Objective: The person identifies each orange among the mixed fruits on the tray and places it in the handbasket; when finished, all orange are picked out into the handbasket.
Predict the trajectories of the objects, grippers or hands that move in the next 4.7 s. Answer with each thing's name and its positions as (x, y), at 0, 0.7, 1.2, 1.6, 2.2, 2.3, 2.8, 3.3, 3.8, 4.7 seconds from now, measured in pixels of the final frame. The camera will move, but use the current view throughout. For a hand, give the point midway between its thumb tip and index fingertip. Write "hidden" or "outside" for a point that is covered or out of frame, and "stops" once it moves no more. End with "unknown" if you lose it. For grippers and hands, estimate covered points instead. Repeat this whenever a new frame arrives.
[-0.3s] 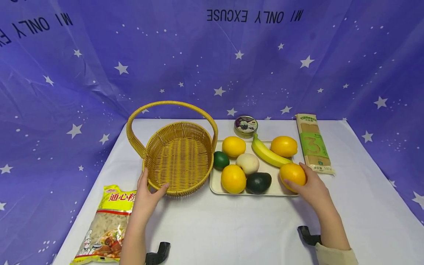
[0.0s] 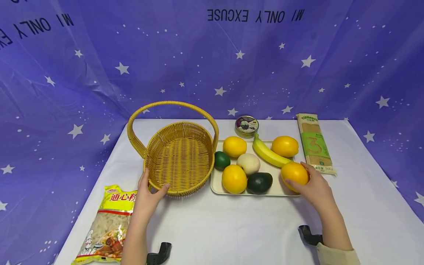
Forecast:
orange: (294, 175) (261, 161) (207, 164) (179, 166) (176, 177) stops
right hand: (294, 171) (260, 158) (203, 163) (175, 166) (171, 178) (171, 178) (178, 167) (216, 130) (285, 110) (288, 138)

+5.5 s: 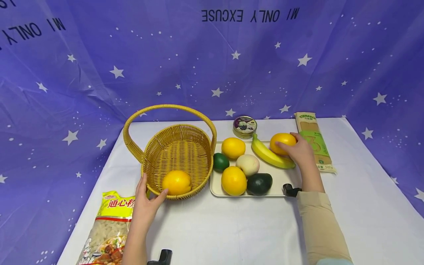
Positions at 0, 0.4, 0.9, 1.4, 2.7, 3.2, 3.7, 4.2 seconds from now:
orange: (283, 144) (276, 136) (247, 137) (190, 155) (158, 166) (162, 164) stops
right hand: (285, 137) (278, 128) (246, 130) (185, 150) (153, 162) (156, 159) (158, 140) (217, 108)

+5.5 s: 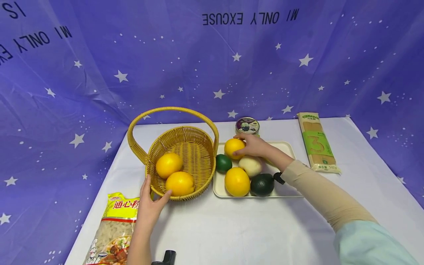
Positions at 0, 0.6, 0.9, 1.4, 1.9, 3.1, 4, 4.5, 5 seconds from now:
orange: (235, 149) (238, 141) (232, 144) (221, 156) (199, 165) (194, 164) stops
right hand: (232, 146) (235, 139) (231, 142) (219, 155) (195, 166) (195, 167) (235, 178) (231, 184) (230, 184)

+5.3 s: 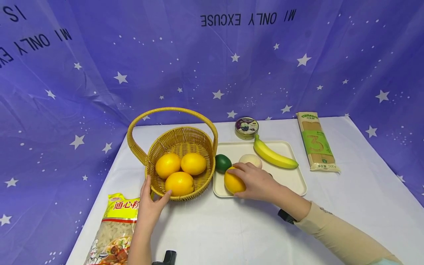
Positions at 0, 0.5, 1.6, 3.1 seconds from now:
orange: (236, 180) (235, 177) (180, 148) (187, 147)
right hand: (230, 184) (229, 181) (175, 146) (181, 142)

